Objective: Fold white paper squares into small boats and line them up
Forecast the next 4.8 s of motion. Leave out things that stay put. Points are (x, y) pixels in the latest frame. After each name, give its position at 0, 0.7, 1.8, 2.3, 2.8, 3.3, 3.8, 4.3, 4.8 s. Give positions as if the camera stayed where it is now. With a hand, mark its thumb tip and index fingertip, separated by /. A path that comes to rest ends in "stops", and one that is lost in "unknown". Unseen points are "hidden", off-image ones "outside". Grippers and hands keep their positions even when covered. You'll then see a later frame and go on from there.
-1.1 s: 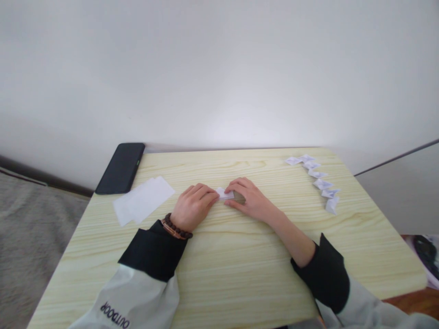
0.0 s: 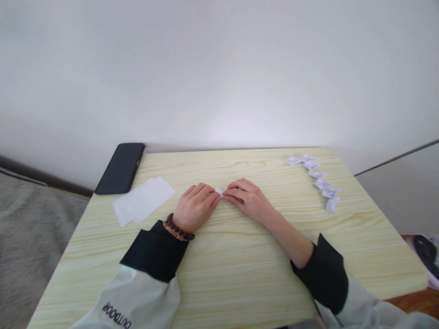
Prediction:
left hand: (220, 198)/(219, 199) (218, 197)/(220, 193) (217, 197)/(207, 200) (219, 200)/(221, 199) (220, 201)/(222, 203) (210, 193)/(211, 195) (217, 200)/(218, 201) (206, 192)/(210, 191) (218, 198)/(216, 186)
right hand: (226, 198)/(222, 197) (228, 198)/(221, 194) (229, 195)/(227, 196) (226, 200)/(223, 200) (227, 202)/(226, 203) (234, 197)/(234, 198) (227, 201)/(224, 201) (235, 192)/(233, 194) (231, 199)/(227, 197)

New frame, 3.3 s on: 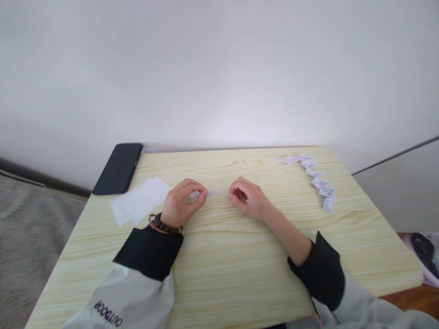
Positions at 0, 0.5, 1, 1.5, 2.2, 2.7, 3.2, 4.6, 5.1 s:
left hand: (206, 193)/(207, 194) (213, 200)/(214, 201) (202, 192)/(206, 191) (215, 198)/(212, 185) (213, 196)/(211, 192) (211, 195)/(211, 194) (214, 198)/(214, 195) (206, 190)/(209, 192) (214, 196)/(214, 189)
right hand: (230, 197)/(231, 198) (223, 200)/(221, 201) (231, 191)/(229, 193) (227, 199)/(223, 196) (227, 195)/(227, 195) (225, 197)/(226, 196) (223, 198)/(222, 198) (231, 185)/(225, 187) (225, 194)/(224, 192)

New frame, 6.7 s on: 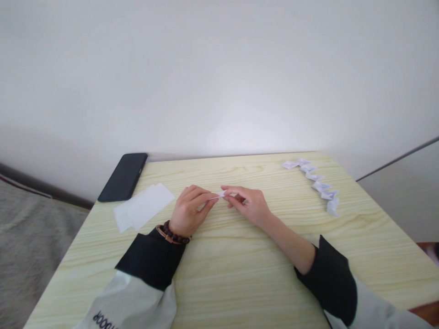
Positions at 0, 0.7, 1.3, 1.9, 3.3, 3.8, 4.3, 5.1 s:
white paper being folded: (222, 195) (222, 193) (221, 195) (219, 195) (210, 212) (211, 210) (214, 208) (215, 208)
left hand: (216, 200)/(219, 199) (213, 199)/(218, 196) (216, 200)/(218, 196) (217, 200)/(216, 192) (220, 202)/(219, 212) (220, 202)/(219, 210) stops
right hand: (227, 198)/(224, 197) (227, 197)/(227, 197) (227, 197)/(224, 198) (230, 197)/(226, 198) (226, 210)/(220, 207) (228, 204)/(223, 202) (225, 207)/(225, 213) (228, 209)/(227, 213)

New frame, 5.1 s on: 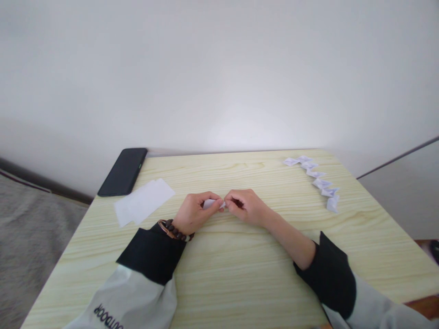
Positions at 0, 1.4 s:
white paper being folded: (215, 204) (221, 192)
left hand: (223, 201)/(221, 204) (218, 194)/(214, 191)
right hand: (228, 205)/(227, 209) (228, 197)/(227, 195)

